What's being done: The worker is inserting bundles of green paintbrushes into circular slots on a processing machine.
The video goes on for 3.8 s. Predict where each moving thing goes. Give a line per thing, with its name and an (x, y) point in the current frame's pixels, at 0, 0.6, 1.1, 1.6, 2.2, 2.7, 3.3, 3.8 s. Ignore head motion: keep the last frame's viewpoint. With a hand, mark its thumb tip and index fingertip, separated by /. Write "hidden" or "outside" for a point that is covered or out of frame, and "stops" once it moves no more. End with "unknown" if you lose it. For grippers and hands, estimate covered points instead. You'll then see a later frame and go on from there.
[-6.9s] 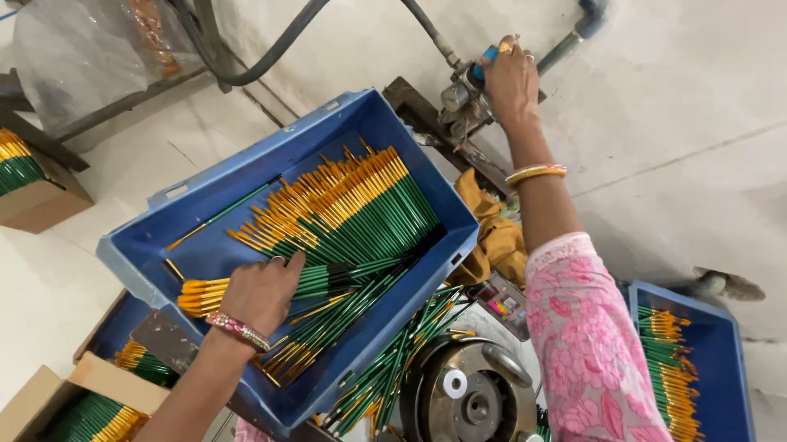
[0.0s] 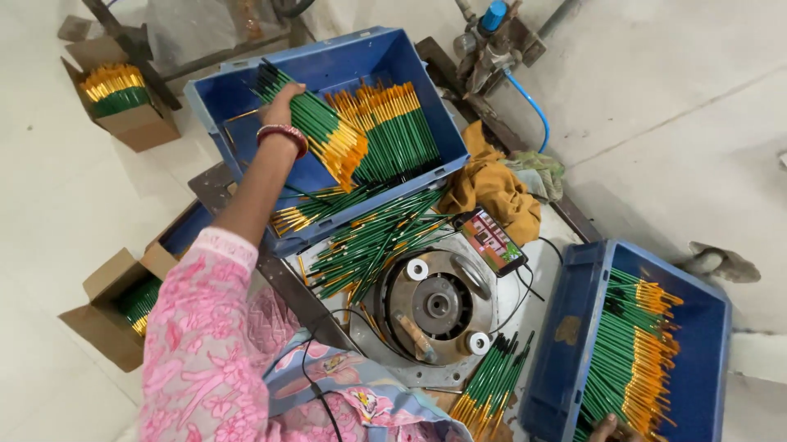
large bundle of green paintbrushes: (314, 123) (390, 355) (385, 342) (370, 334) (361, 343) (368, 338) (388, 351) (388, 358)
small bunch of green paintbrushes: hidden hidden hidden (507, 338) (467, 330) (494, 338) (462, 334) (437, 347)
left hand: (299, 83)/(291, 83) (405, 340)/(412, 309) (406, 337)/(409, 305) (391, 298)/(392, 299) (385, 321)/(383, 295) (393, 322)/(395, 300) (411, 349)/(415, 331) (412, 363)/(419, 333)
right hand: (610, 404)/(612, 415) (429, 280)/(432, 266) (430, 315)/(443, 299) (535, 341)/(527, 343) (463, 325)/(464, 325) (476, 329)/(472, 330) (469, 328)/(458, 334) (431, 347)/(441, 342)

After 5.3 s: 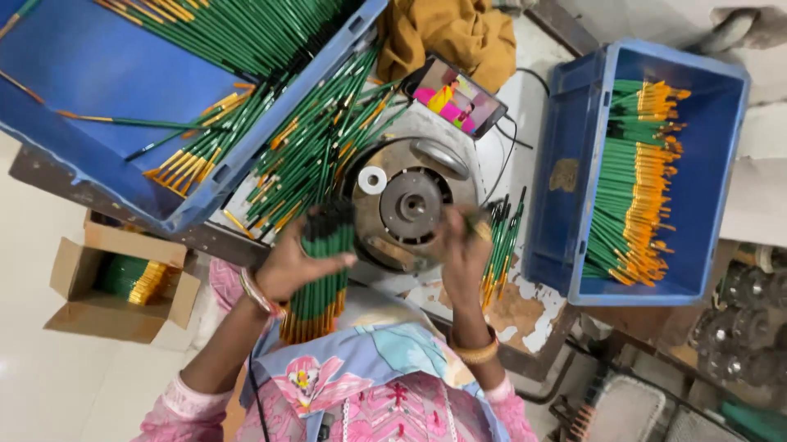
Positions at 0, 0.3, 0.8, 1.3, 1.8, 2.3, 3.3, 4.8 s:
large bundle of green paintbrushes: (320, 273) (353, 265) (314, 269) (309, 265) (336, 266) (313, 272) (337, 270) (333, 274)
small bunch of green paintbrushes: (465, 223) (415, 265) (434, 222) (429, 217) (410, 259) (432, 222) (403, 268) (411, 266)
left hand: (349, 258)/(334, 212) (373, 284)/(377, 231) (331, 234)/(327, 214) (330, 239)/(323, 216) (361, 281)/(364, 225) (336, 246)/(328, 212) (357, 288)/(362, 236) (360, 289)/(360, 235)
right hand: (450, 227)/(446, 221) (407, 267)/(411, 253) (437, 229)/(436, 217) (424, 219)/(428, 208) (411, 262)/(415, 248) (436, 223)/(439, 212) (400, 269)/(406, 249) (411, 268)/(410, 255)

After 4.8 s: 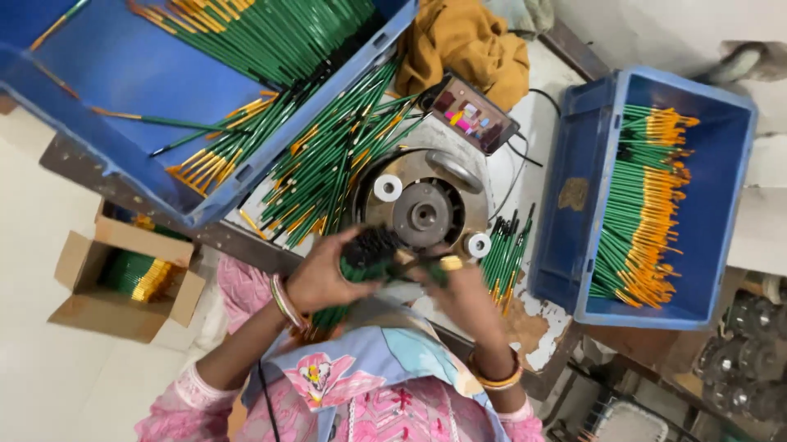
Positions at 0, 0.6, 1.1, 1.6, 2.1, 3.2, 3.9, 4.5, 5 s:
large bundle of green paintbrushes: (352, 270) (331, 270) (346, 261) (336, 256) (333, 268) (325, 268) (330, 264) (342, 264) (327, 270)
small bunch of green paintbrushes: (428, 268) (445, 222) (456, 227) (506, 246) (447, 221) (446, 226) (455, 217) (457, 231) (445, 225)
left hand: (377, 286)/(379, 234) (357, 252)/(352, 217) (377, 263)/(366, 209) (369, 238)/(353, 199) (354, 246)/(347, 216) (354, 236)/(345, 210) (353, 247)/(342, 205) (367, 251)/(362, 224) (354, 251)/(346, 215)
right hand: (427, 269)/(427, 256) (443, 231)/(451, 210) (447, 235)/(457, 221) (483, 242)/(476, 231) (441, 229)/(450, 214) (452, 235)/(461, 216) (444, 230)/(454, 211) (462, 240)/(466, 224) (441, 231)/(452, 212)

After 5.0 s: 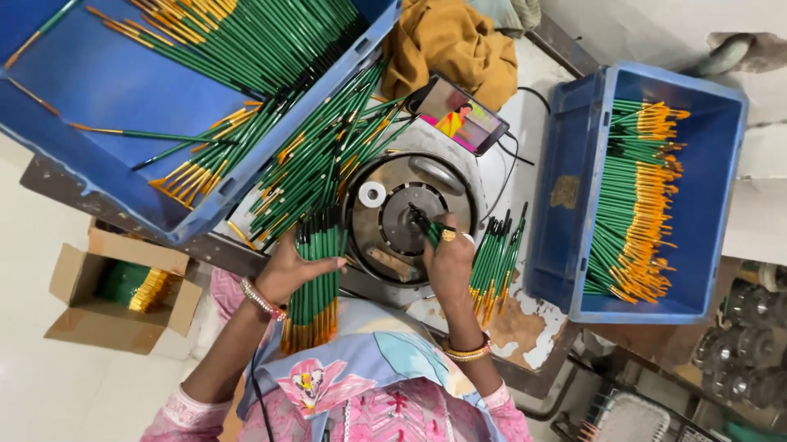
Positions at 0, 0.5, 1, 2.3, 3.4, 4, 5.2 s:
large bundle of green paintbrushes: (314, 280) (347, 270) (326, 282) (331, 281) (346, 276) (321, 273) (331, 285)
small bunch of green paintbrushes: (432, 230) (398, 272) (434, 229) (425, 228) (401, 278) (506, 262) (449, 251)
left hand: (340, 260)/(331, 225) (361, 284)/(359, 240) (348, 252)/(340, 230) (362, 274)/(347, 223) (365, 294)/(362, 238) (352, 263)/(343, 225) (357, 277)/(354, 251)
right hand: (428, 236)/(438, 217) (383, 277)/(393, 259) (436, 241)/(440, 215) (435, 245)/(441, 219) (400, 277)/(406, 263) (472, 253)/(474, 248) (439, 239)/(439, 243)

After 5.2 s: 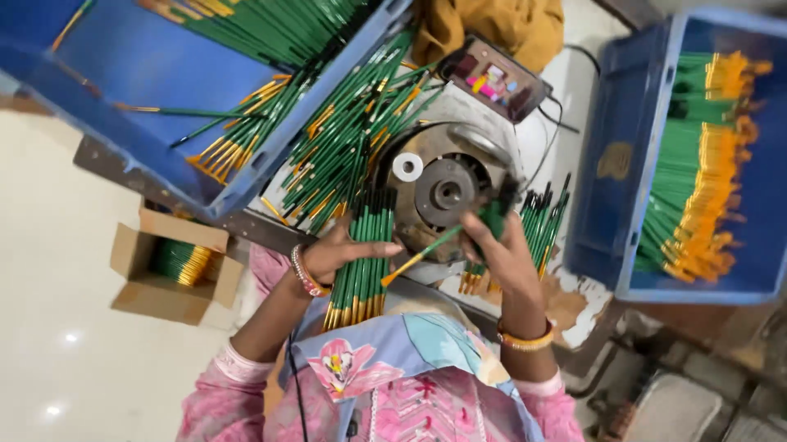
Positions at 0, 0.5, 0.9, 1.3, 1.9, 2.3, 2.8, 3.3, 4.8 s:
large bundle of green paintbrushes: (363, 260) (371, 269) (373, 268) (373, 272) (336, 253) (335, 243) (341, 248) (365, 245) (340, 253)
small bunch of green paintbrushes: (487, 227) (455, 231) (454, 233) (449, 236) (464, 260) (659, 220) (680, 215) hidden hidden
left hand: (389, 253)/(386, 226) (400, 270)/(405, 232) (403, 273)/(408, 228) (402, 276)/(409, 231) (353, 225)/(358, 208) (349, 218)/(352, 197) (356, 210)/(354, 197) (398, 246)/(389, 196) (366, 238)/(359, 209)
right hand: (476, 215)/(476, 219) (459, 197)/(450, 190) (454, 201)/(444, 190) (445, 206)/(440, 194) (452, 273)/(453, 254) (634, 207)/(672, 182) (642, 222)/(643, 185) (474, 238)/(477, 213) (478, 202)/(471, 199)

